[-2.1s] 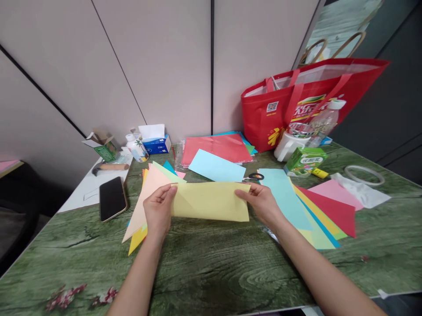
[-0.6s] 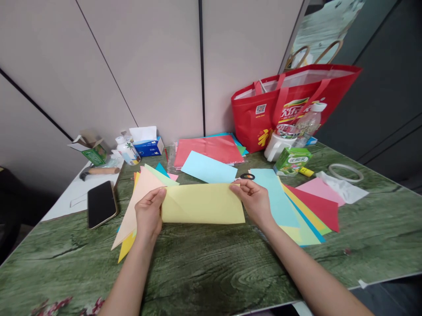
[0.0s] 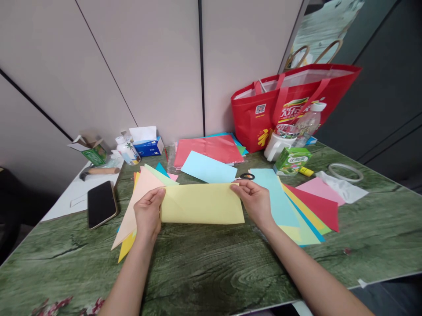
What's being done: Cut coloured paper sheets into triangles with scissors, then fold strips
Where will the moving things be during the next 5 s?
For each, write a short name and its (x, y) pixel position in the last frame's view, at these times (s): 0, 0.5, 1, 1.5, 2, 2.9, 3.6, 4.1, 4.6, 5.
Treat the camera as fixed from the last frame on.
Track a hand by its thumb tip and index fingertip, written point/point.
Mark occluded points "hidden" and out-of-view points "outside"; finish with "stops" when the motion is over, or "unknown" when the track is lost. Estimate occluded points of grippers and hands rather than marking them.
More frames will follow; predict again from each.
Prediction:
pale yellow paper sheet: (201, 204) (202, 203) (205, 205) (204, 205) (204, 205) (199, 206) (199, 204) (201, 211) (205, 221) (205, 223)
left hand: (166, 190)/(164, 189) (167, 190)/(164, 189) (169, 192)/(167, 191) (169, 191)/(166, 190) (169, 192)/(166, 190) (165, 191)/(162, 190) (164, 190)/(162, 190) (170, 197)/(169, 201) (173, 210)/(172, 214) (174, 212)/(179, 210)
right hand: (232, 186)/(232, 186) (233, 185)/(233, 186) (233, 184)/(234, 186) (233, 185)/(233, 187) (233, 185)/(233, 187) (230, 187)/(231, 187) (231, 186)/(231, 187) (229, 192)/(230, 198) (234, 204)/(233, 209) (233, 204)/(232, 202)

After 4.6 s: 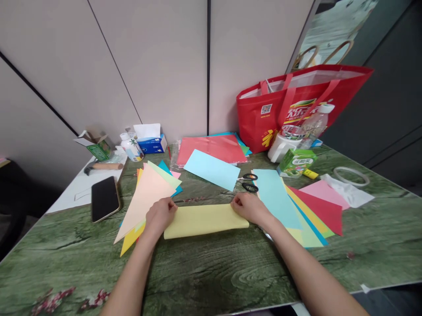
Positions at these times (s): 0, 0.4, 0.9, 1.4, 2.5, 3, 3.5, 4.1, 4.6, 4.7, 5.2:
pale yellow paper sheet: (206, 219) (206, 221) (207, 220) (209, 223) (206, 224) (207, 225) (207, 224) (207, 225) (206, 226) (205, 225) (206, 229)
left hand: (175, 207)/(174, 211) (176, 209)/(181, 207) (195, 216)/(195, 206) (205, 224)/(202, 212) (203, 240)/(197, 217) (203, 240)/(201, 218) (203, 240)/(201, 217) (191, 236)/(196, 217) (169, 238)/(175, 219) stops
right hand: (236, 203)/(235, 208) (235, 204)/(235, 201) (220, 211)/(218, 207) (216, 224)/(218, 214) (209, 239)/(207, 222) (229, 239)/(223, 217) (255, 241)/(241, 218) (214, 265)/(207, 238) (218, 265)/(215, 233) (224, 262)/(225, 230) (216, 213)/(214, 203)

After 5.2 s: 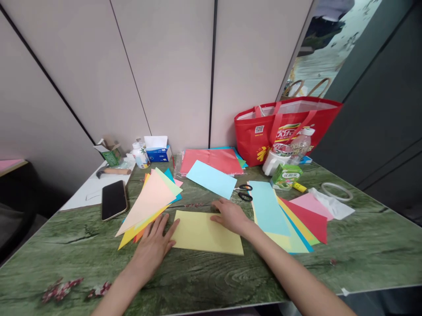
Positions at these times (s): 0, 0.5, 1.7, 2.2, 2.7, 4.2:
pale yellow paper sheet: (205, 232) (217, 253) (203, 225) (201, 222) (202, 213) (209, 223)
right hand: (214, 217)/(213, 209) (219, 242)/(221, 227) (193, 237)/(181, 219) (224, 203)/(224, 208) (226, 207)/(227, 208) (214, 214)/(212, 210)

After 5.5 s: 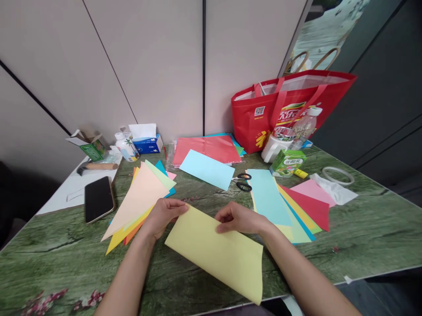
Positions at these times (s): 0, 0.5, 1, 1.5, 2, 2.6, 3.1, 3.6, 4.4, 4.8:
pale yellow paper sheet: (216, 250) (216, 251) (198, 225) (190, 211) (192, 209) (195, 211) (198, 221) stops
left hand: (192, 208)/(191, 210) (192, 209)/(190, 210) (172, 198)/(172, 197) (161, 194)/(160, 192) (162, 194)/(160, 193) (165, 195)/(164, 194) (172, 206)/(169, 208) (169, 211)/(169, 210) (191, 224)/(187, 214) (193, 236)/(185, 212)
right hand: (217, 233)/(215, 233) (218, 234)/(215, 235) (220, 222)/(220, 220) (223, 201)/(222, 200) (224, 196)/(224, 197) (225, 195)/(227, 197) (228, 207)/(227, 209) (229, 206)/(224, 207) (201, 225)/(200, 215) (200, 233)/(207, 212)

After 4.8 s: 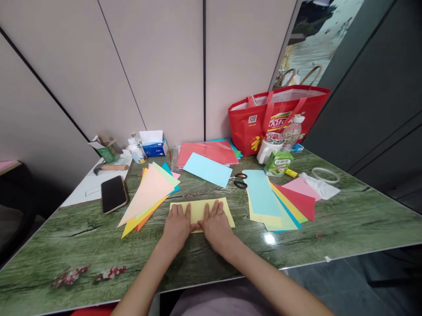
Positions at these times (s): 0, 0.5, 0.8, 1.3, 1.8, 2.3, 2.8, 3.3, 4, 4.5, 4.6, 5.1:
pale yellow paper sheet: (200, 214) (200, 214) (200, 216) (202, 214) (202, 214) (200, 217) (198, 215) (197, 213) (208, 168) (210, 163) stops
peach paper sheet: (148, 192) (148, 192) (148, 192) (148, 192) (148, 192) (148, 192) (148, 192) (153, 186) (154, 187) (162, 190) (162, 189) (197, 179)
left hand: (196, 225)/(189, 205) (198, 230)/(189, 206) (198, 230)/(189, 206) (198, 230)/(189, 206) (200, 228)/(189, 205) (172, 228)/(177, 213) (164, 212)/(164, 203) (160, 198)/(149, 182) (157, 196)/(144, 181) (158, 193)/(155, 193) (158, 190)/(155, 193) (186, 191)/(190, 182)
right hand: (201, 222)/(208, 205) (202, 227)/(208, 207) (214, 226)/(211, 209) (232, 225)/(219, 211) (234, 225)/(219, 214) unknown

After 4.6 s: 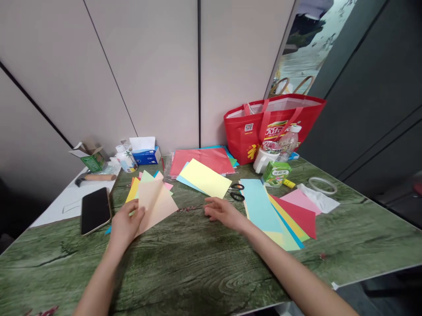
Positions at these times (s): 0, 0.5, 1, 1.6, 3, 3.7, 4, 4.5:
peach paper sheet: (153, 204) (193, 193) (208, 197) (196, 227) (195, 204) (194, 210) (193, 209) (194, 201)
left hand: (147, 208)/(143, 211) (178, 214)/(183, 201) (142, 195)/(174, 193) (177, 221)/(180, 209) (171, 215)/(172, 204) (173, 210)/(171, 208) (173, 210)/(170, 205) (172, 207)/(169, 209)
right hand: (205, 210)/(203, 202) (213, 202)/(207, 196) (221, 203)/(221, 211) (214, 210)/(216, 222) (230, 198)/(220, 199) unknown

